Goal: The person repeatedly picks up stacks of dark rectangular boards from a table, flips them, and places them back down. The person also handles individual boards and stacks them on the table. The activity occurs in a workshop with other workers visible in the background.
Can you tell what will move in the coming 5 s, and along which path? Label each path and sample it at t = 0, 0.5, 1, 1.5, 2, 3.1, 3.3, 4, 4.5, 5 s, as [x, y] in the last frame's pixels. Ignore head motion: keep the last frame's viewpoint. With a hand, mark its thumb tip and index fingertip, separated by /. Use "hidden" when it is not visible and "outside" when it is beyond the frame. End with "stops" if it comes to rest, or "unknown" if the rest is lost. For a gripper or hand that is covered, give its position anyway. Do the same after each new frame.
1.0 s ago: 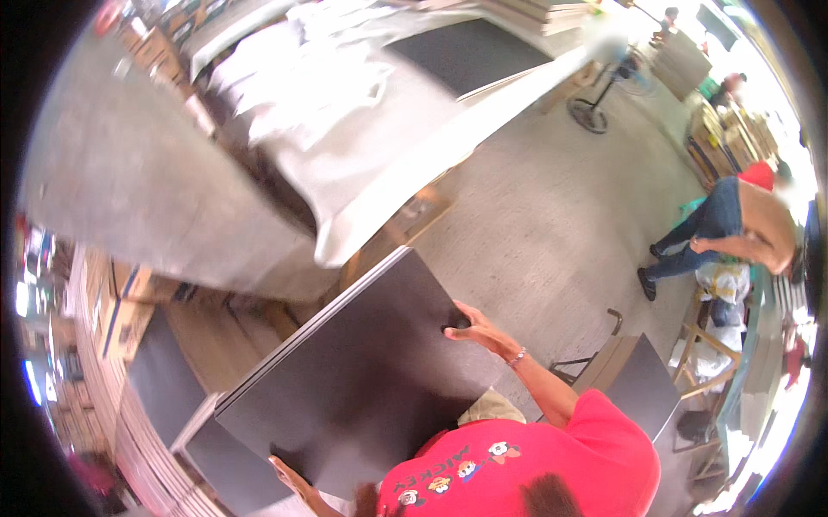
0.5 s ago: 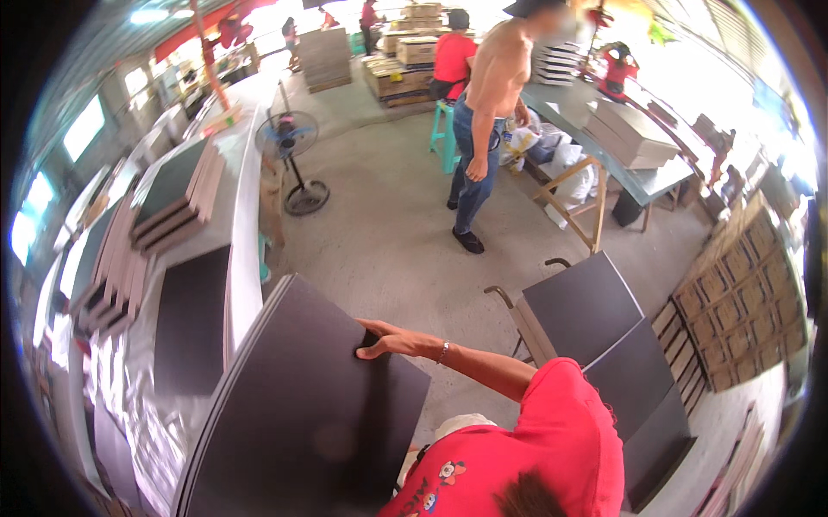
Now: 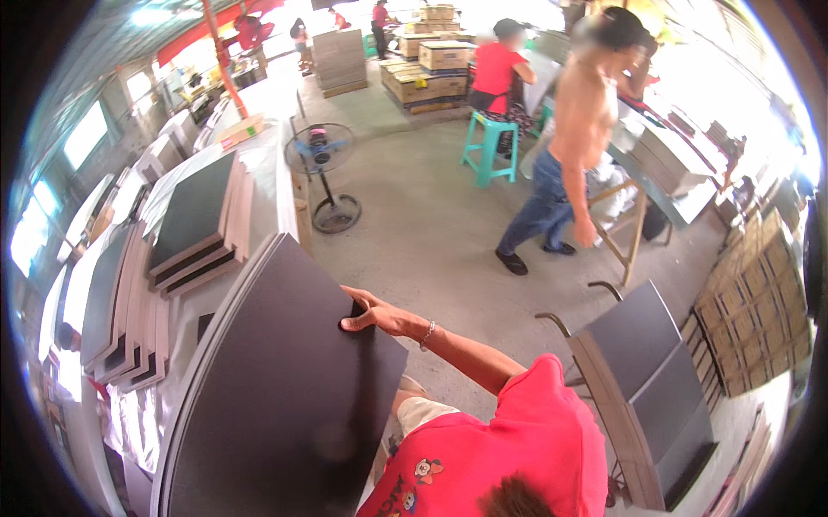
stack of dark rectangular boards: [278, 388] [243, 379] [260, 394] [199, 424] [185, 443] stops
right hand: [342, 326]/[336, 289] [262, 269]/[254, 258] [170, 234]/[160, 250] [183, 412]/[169, 464] [185, 410]/[174, 462] [179, 410]/[170, 459] [177, 410]/[168, 458] [175, 412]/[167, 459] [171, 419]/[166, 459] [171, 419]/[167, 458]

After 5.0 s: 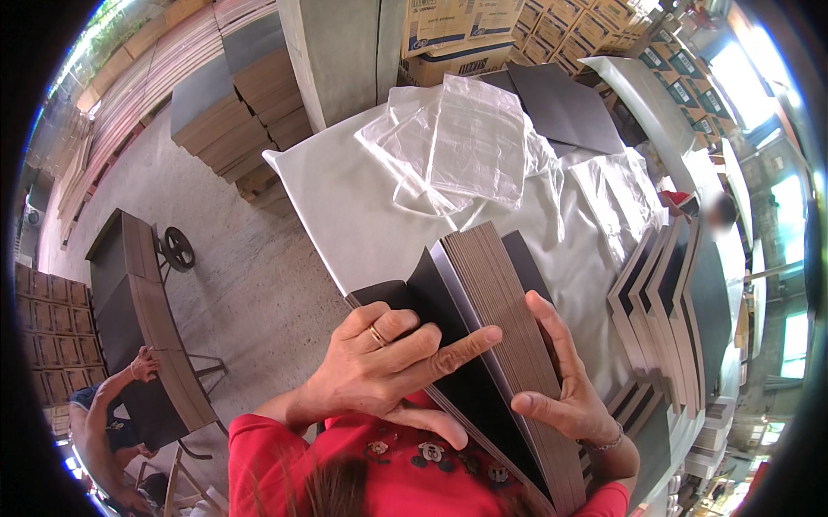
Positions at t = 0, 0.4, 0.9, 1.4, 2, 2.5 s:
left hand: [443, 448]/[483, 335] [455, 442]/[480, 335] [466, 440]/[467, 354] [458, 447]/[496, 337] [467, 448]/[464, 361] [466, 447]/[505, 333]
right hand: [511, 405]/[534, 293] [508, 406]/[533, 293] [508, 403]/[530, 293] [515, 396]/[534, 292] [514, 395]/[532, 294] [523, 388]/[536, 293]

